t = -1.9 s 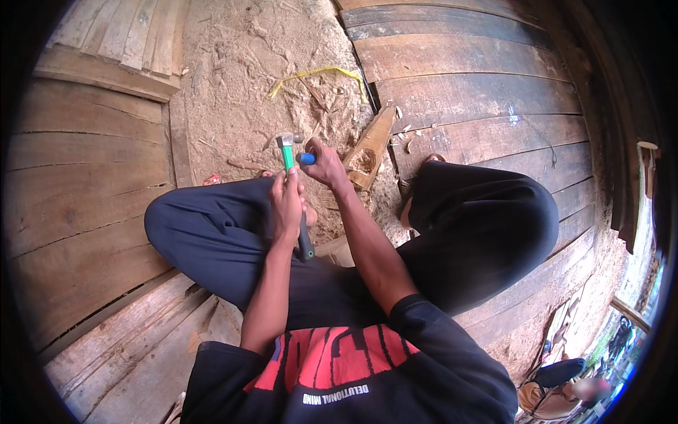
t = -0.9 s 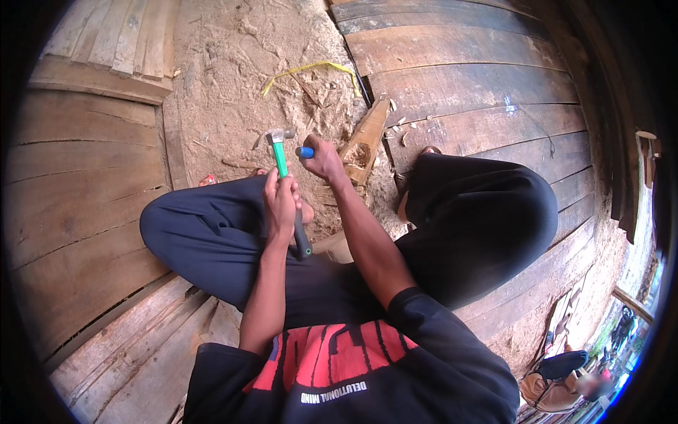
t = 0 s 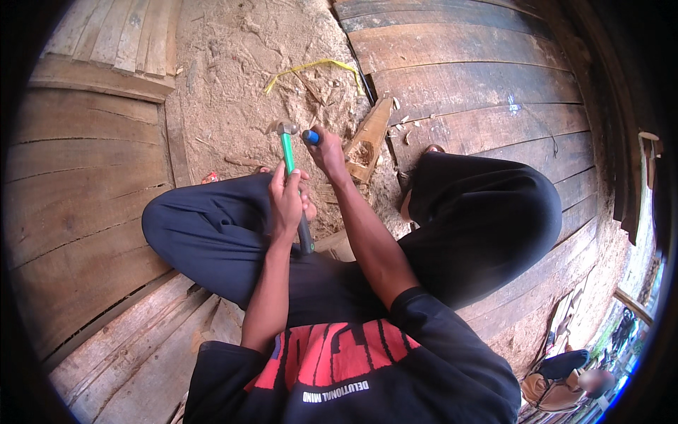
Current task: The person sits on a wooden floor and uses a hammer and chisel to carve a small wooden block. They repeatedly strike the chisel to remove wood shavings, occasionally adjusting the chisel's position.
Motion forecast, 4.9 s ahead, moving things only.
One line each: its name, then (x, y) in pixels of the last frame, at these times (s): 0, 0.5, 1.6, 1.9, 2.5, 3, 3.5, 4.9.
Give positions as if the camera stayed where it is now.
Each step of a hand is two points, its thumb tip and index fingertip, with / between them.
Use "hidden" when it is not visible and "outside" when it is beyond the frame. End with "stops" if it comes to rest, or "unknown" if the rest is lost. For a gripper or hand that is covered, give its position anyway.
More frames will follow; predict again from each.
green-handled claw hammer: (290, 172) (289, 173) (283, 174) (293, 173) (291, 179) (281, 181) stops
left hand: (297, 170)/(300, 170) (292, 170)/(294, 160) (290, 172)/(284, 167) (296, 172)/(293, 164) (292, 176)/(296, 177) (286, 175)/(287, 171) (286, 175)/(288, 178) (285, 177)/(287, 173)

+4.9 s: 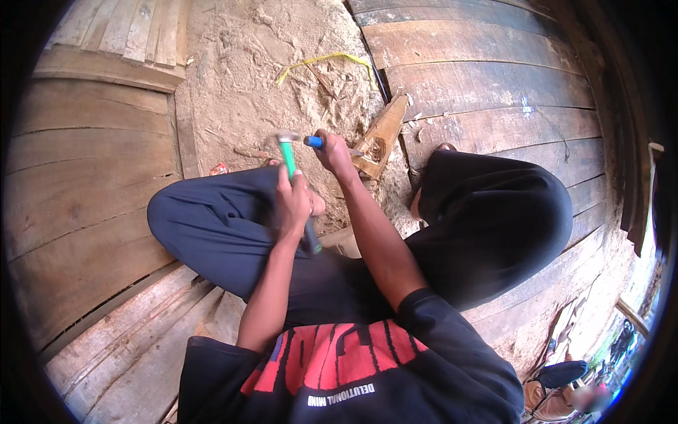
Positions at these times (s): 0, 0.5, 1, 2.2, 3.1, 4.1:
green-handled claw hammer: (291, 176) (298, 180) (295, 141) (306, 143) (278, 155) (295, 167)
blue-handled chisel: (323, 144) (325, 146) (337, 146) (333, 145) (327, 148) (335, 141)
tapered wooden block with carved hollow: (380, 138) (380, 138) (380, 138) (376, 139) (345, 153) (345, 153)
left hand: (296, 171)/(297, 166) (308, 172)/(304, 172) (319, 134)/(297, 139) (318, 132)/(304, 140) (286, 147)/(283, 152) (300, 167)/(305, 164)
right hand: (315, 144)/(317, 140) (316, 145)/(318, 142) (333, 152)/(335, 143) (382, 168)/(397, 163) (326, 156)/(328, 149) (329, 147)/(335, 139)

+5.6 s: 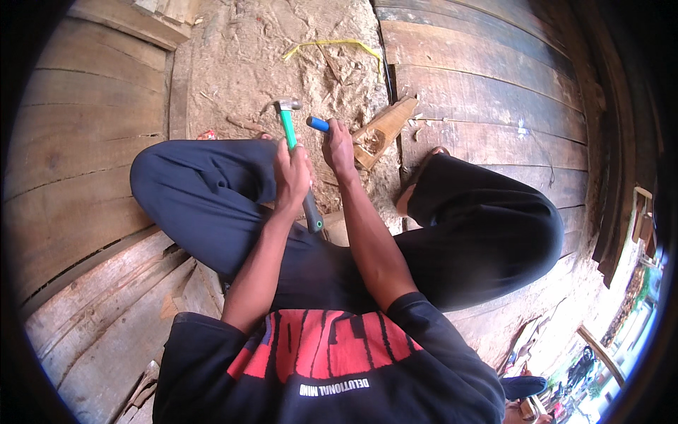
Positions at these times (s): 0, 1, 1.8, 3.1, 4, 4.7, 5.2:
green-handled claw hammer: (292, 148) (311, 148) (314, 144) (338, 81) (357, 86) (367, 77) (370, 82)
blue-handled chisel: (329, 128) (412, 117) (386, 141) (381, 99) stops
left hand: (300, 144)/(304, 141) (322, 146)/(316, 143) (324, 140)/(321, 141) (339, 87)/(333, 78) (353, 95)/(351, 83) (358, 88)/(357, 76) (361, 97)/(359, 84)
right hand: (330, 131)/(329, 128) (399, 107)/(407, 112) (376, 143)/(386, 138) (369, 92)/(383, 91) (373, 99)/(381, 92) stops

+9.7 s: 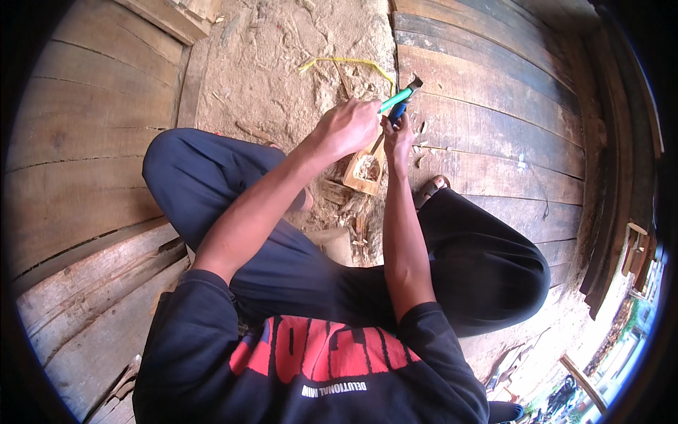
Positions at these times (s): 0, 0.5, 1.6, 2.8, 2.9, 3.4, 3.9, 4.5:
green-handled claw hammer: (385, 106) (392, 97) (380, 94) (345, 152) (348, 159) (359, 152) (377, 142) (377, 88)
blue-handled chisel: (392, 121) (390, 121) (390, 119) (414, 159) (412, 163) (412, 157) (443, 151) (435, 118)
tapered wooden block with carved hollow: (368, 161) (368, 161) (368, 161) (371, 152) (371, 151) (380, 151) (397, 142) (398, 139)
left hand: (375, 116)/(376, 102) (378, 116)/(378, 106) (369, 99)/(369, 94) (356, 155)/(348, 157) (357, 168)/(348, 168) (361, 166)/(356, 161) (379, 156)/(374, 152) (385, 98)/(374, 104)
right hand: (385, 119)/(396, 113) (381, 117)/(394, 113) (380, 117)/(393, 112) (412, 147)/(407, 147) (403, 156)/(399, 156) (402, 151)/(398, 155) (431, 145)/(429, 137) (432, 113)/(429, 111)

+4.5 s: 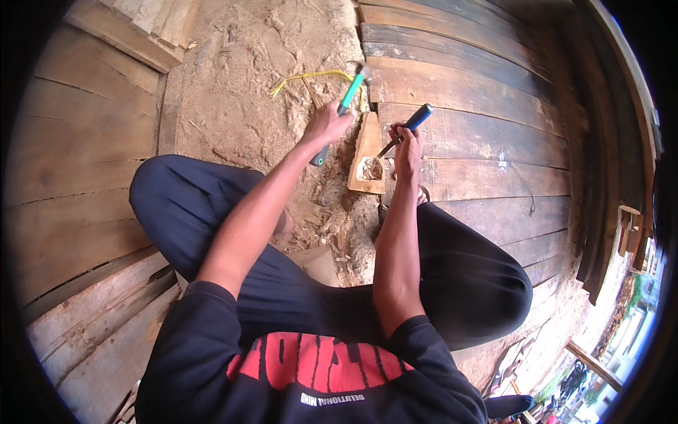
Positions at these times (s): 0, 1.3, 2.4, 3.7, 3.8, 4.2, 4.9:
green-handled claw hammer: (343, 106) (346, 80) (362, 86) (353, 79) (354, 72) (347, 60) (342, 69)
blue-handled chisel: (406, 129) (384, 128) (378, 120) stops
left hand: (352, 116)/(342, 123) (349, 94)/(340, 88) (358, 87)/(359, 80) (348, 79)/(348, 74) (351, 76)/(351, 71) (344, 70)/(345, 65) (339, 76)/(340, 72)
right hand: (402, 124)/(398, 123) (374, 113)/(379, 125) (366, 107)/(370, 120) stops

